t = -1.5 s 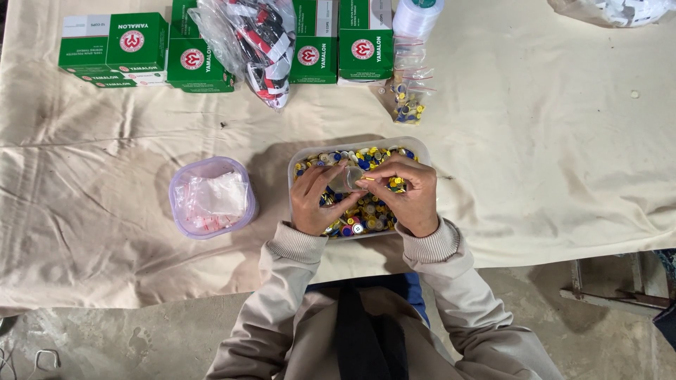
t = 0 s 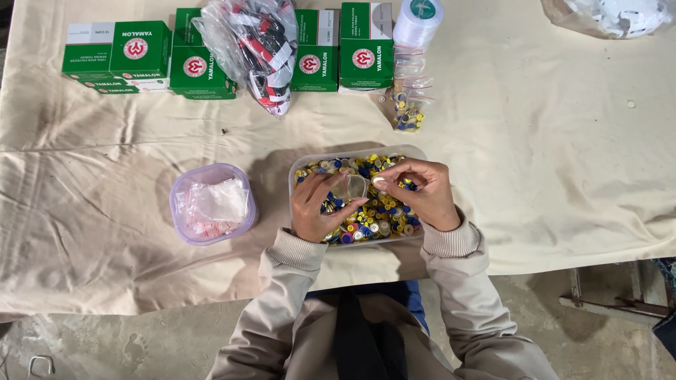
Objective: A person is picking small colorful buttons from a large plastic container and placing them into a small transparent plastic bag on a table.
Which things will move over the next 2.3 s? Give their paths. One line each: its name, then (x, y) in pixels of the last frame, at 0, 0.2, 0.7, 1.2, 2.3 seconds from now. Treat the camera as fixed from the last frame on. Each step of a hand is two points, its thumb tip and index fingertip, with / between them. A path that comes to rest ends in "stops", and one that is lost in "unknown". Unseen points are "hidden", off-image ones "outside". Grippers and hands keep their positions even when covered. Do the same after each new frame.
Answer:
small yellow button: hidden hidden hidden (374, 178) (360, 185)
right hand: (374, 186)/(378, 175) (367, 187)/(369, 173) (370, 189)/(369, 179) (375, 180)/(373, 174) (362, 187)/(359, 176)

